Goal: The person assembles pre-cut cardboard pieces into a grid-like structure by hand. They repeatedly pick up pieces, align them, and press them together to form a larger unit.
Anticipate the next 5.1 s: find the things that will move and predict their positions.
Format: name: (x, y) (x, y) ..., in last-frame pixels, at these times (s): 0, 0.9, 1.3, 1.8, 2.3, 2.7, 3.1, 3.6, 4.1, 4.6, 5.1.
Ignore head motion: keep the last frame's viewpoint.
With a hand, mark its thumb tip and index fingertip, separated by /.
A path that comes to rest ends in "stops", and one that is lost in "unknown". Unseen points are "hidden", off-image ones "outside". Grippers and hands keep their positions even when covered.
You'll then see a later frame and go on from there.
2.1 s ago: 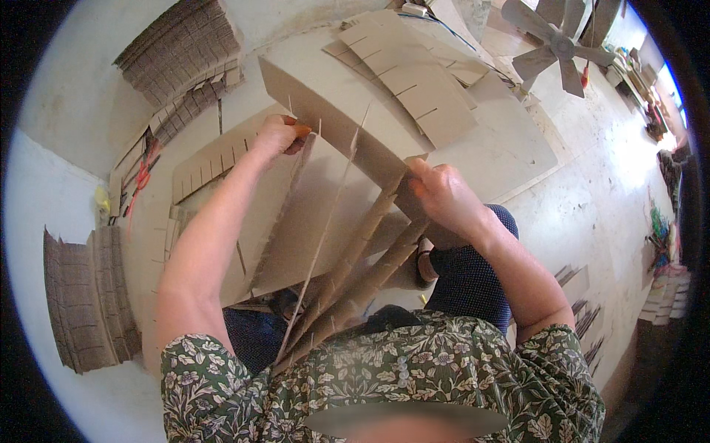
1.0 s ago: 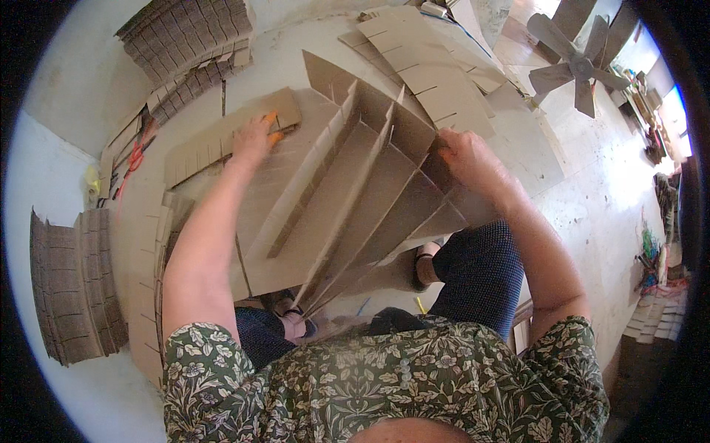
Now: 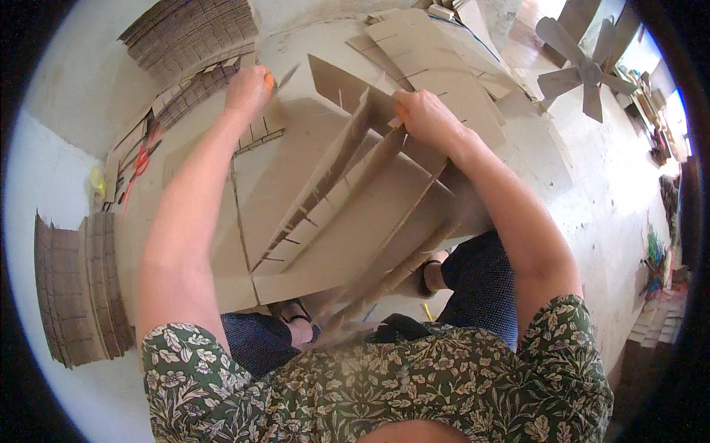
cardboard grid assembly: (377, 188) (356, 200) (351, 199) (344, 199) (331, 192) (326, 195) (349, 198) (357, 205) (346, 202) (348, 224) (348, 224)
narrow slotted cardboard strip: (233, 127) (270, 186) (268, 189) (271, 196) (255, 182) (253, 187) (257, 187) (271, 188) (269, 193) (270, 216) (270, 216)
wide slotted cardboard panel: (438, 66) (438, 66) (438, 66) (438, 66) (438, 66) (438, 66) (438, 66) (432, 78) (456, 92) (463, 89) (294, 195)
left hand: (269, 77)/(265, 81) (301, 103)/(306, 108) (288, 104)/(288, 110) (282, 104)/(288, 109) (255, 172)/(254, 172) (246, 197)/(245, 186) (236, 219)/(236, 196) (237, 254)/(230, 232) (225, 279)/(222, 264) (268, 277)/(267, 252) (304, 246)/(310, 248)
right hand: (403, 110)/(404, 109) (394, 122)/(391, 118) (383, 125)/(379, 121) (367, 126)/(371, 119) (361, 116)/(360, 114) (364, 124)/(364, 122) (464, 107)/(480, 82) (470, 135)/(490, 128) (518, 125)/(518, 123) (563, 146)/(551, 149) (419, 234)/(416, 228)

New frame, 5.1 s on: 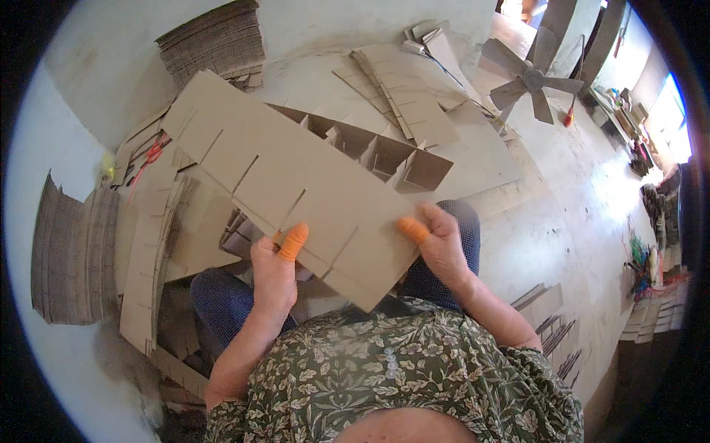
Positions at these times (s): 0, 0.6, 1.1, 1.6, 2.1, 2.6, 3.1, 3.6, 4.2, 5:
cardboard grid assembly: (349, 150) (349, 150) (349, 150) (349, 150) (318, 201) (313, 204) (311, 207) (315, 205) stops
narrow slotted cardboard strip: (283, 176) (283, 176) (283, 176) (283, 176) (283, 176) (283, 176) (253, 188) stops
wide slotted cardboard panel: (294, 183) (388, 95) (363, 122) (363, 131) (363, 134) (357, 132) (351, 136) (356, 134) (345, 134) (349, 139)
wide slotted cardboard panel: (272, 221) (183, 208) (188, 222) (187, 205) stops
left hand: (301, 226)/(306, 232) (165, 223)/(174, 222) (190, 249)/(209, 250) (286, 255)/(286, 241) (322, 262)/(315, 248) (251, 173)/(241, 167) (233, 178)/(226, 176) (229, 184)/(222, 182) (234, 150)/(225, 127) (242, 108)/(241, 85)
right hand: (404, 218)/(400, 214) (482, 152)/(479, 146) (458, 155)/(458, 149) (460, 154)/(459, 149) (458, 166)/(457, 159) (454, 161)/(454, 156) (460, 161)/(459, 155) (463, 159)/(462, 153) (456, 154)/(455, 147) (464, 154)/(463, 148)

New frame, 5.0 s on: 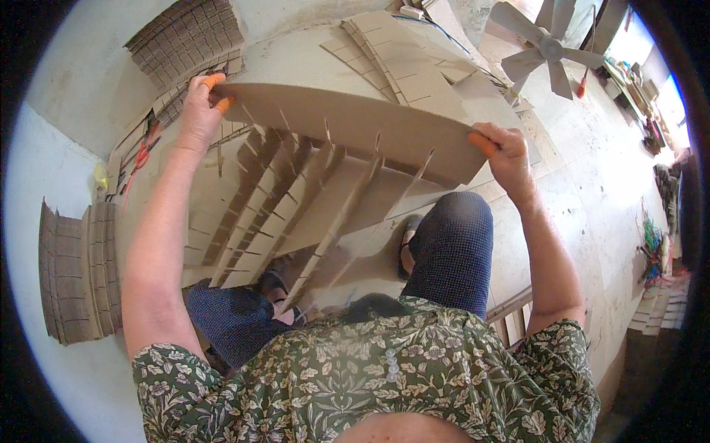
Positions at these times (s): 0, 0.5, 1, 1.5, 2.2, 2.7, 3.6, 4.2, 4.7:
cardboard grid assembly: (311, 199) (311, 199) (334, 202) (325, 201) stops
wide slotted cardboard panel: (346, 122) (350, 138) (342, 134) (347, 142) (340, 141) (340, 140) (337, 136) (343, 139) (352, 152)
left hand: (230, 100)/(225, 77) (238, 120)/(233, 98) (351, 173)/(338, 162) (351, 177)/(341, 173) (312, 161)/(306, 162) (317, 159)/(306, 162) (282, 144)/(276, 142) (293, 152)/(289, 147) (281, 138)/(274, 137)
right hand: (471, 137)/(470, 131) (461, 155)/(459, 151) (434, 171)/(424, 146) (435, 187)/(419, 157) (387, 143)/(361, 123) (388, 153)/(360, 122) (386, 156)/(354, 128) (392, 157)/(361, 128) (376, 157)/(354, 135)

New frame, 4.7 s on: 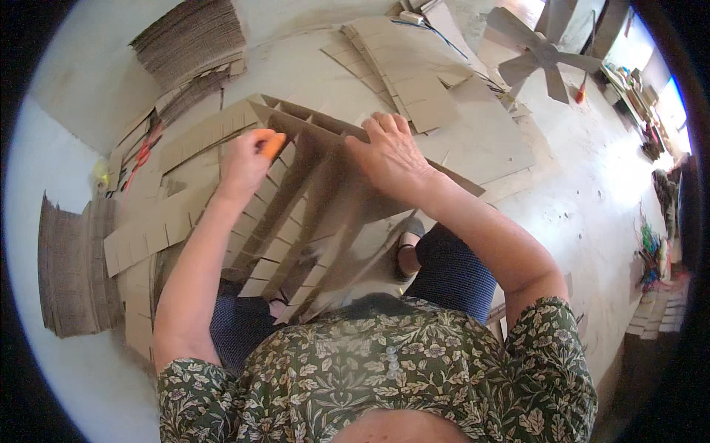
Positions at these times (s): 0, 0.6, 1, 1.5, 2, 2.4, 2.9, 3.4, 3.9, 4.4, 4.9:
cardboard grid assembly: (322, 199) (283, 177) (273, 179) (273, 179) (309, 170) (302, 175) (305, 172) (308, 171) (315, 172) stops
wide slotted cardboard panel: (349, 153) (346, 122) (352, 119) stops
wide slotted cardboard panel: (161, 225) (142, 232) (138, 213) (315, 102) (349, 104) (354, 116) (356, 126) (347, 134) (346, 128) (341, 123) (336, 125)
left hand: (280, 138)/(273, 137) (182, 242)/(163, 217) (146, 201)/(142, 187) (218, 223)/(208, 203) (231, 237)/(230, 234) (235, 242)/(233, 240) (237, 242)/(235, 243) (238, 242)/(237, 243) (252, 247)/(249, 235) (220, 235)/(206, 219) (210, 220)/(212, 209)
right hand: (373, 158)/(352, 136) (367, 129)/(356, 112) (345, 164)/(340, 143) (447, 144)/(438, 133) (479, 160)/(475, 148) (474, 168)/(467, 157) (468, 176)/(459, 161) (433, 180)/(416, 147) (429, 178)/(410, 147) (433, 164)/(416, 138) (360, 128)/(341, 108)

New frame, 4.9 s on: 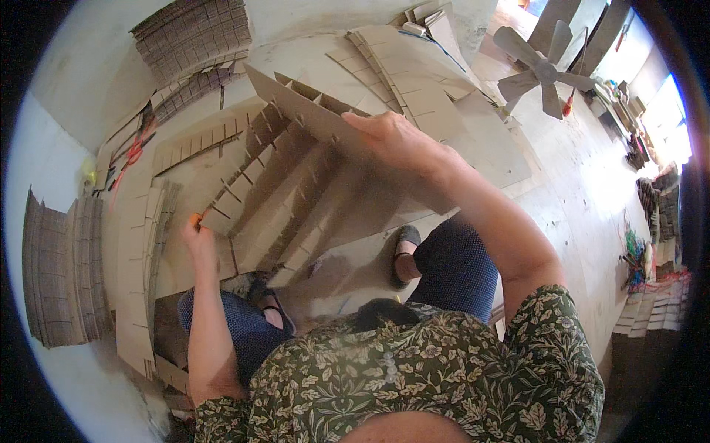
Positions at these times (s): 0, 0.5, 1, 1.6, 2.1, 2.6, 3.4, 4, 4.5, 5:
wide slotted cardboard panel: (338, 133) (324, 130) (330, 145) (368, 149) stops
wide slotted cardboard panel: (413, 78) (413, 78) (413, 78) (413, 78) (435, 62) (366, 121) (353, 151) (337, 143) (332, 137) (332, 135)
left hand: (204, 227)/(206, 214) (204, 236)/(205, 235) (201, 236)/(201, 234) (202, 238)/(202, 231) (208, 235)/(206, 230) (208, 234)/(208, 231) (213, 234)/(213, 233) (219, 231)/(218, 230) (222, 225)/(223, 226) (213, 224)/(213, 227)
right hand: (366, 139)/(348, 118) (381, 140)/(350, 118) (369, 151)/(349, 139) (444, 118)/(466, 97) (473, 96)/(478, 99) (482, 184)/(480, 178) (455, 192)/(455, 187) (364, 157)/(343, 127) (355, 137)/(339, 122) (372, 143)/(347, 118)

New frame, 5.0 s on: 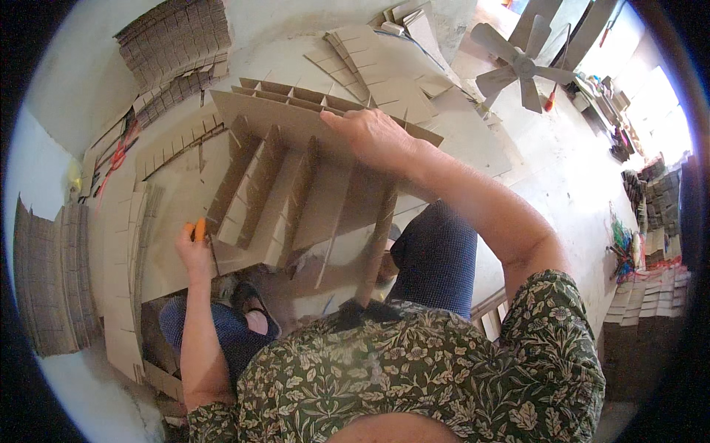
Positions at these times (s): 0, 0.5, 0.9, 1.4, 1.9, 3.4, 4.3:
cardboard grid assembly: (297, 175) (300, 178) (299, 178) (311, 176) (311, 174) (325, 163) (314, 141)
wide slotted cardboard panel: (311, 131) (330, 132) (329, 136) (322, 136) (328, 141) (338, 157) (332, 166)
left hand: (197, 223)/(198, 227) (202, 230)/(203, 225) (196, 228)/(191, 218) (300, 252)/(291, 232) (270, 238)/(268, 224) (286, 244)/(283, 230) (192, 226)/(195, 215)
right hand: (351, 139)/(326, 114) (425, 172)/(410, 141) (414, 167)/(392, 138) (398, 161)/(378, 132) (413, 173)/(398, 144) (373, 178)/(361, 164) (415, 121)/(432, 111)

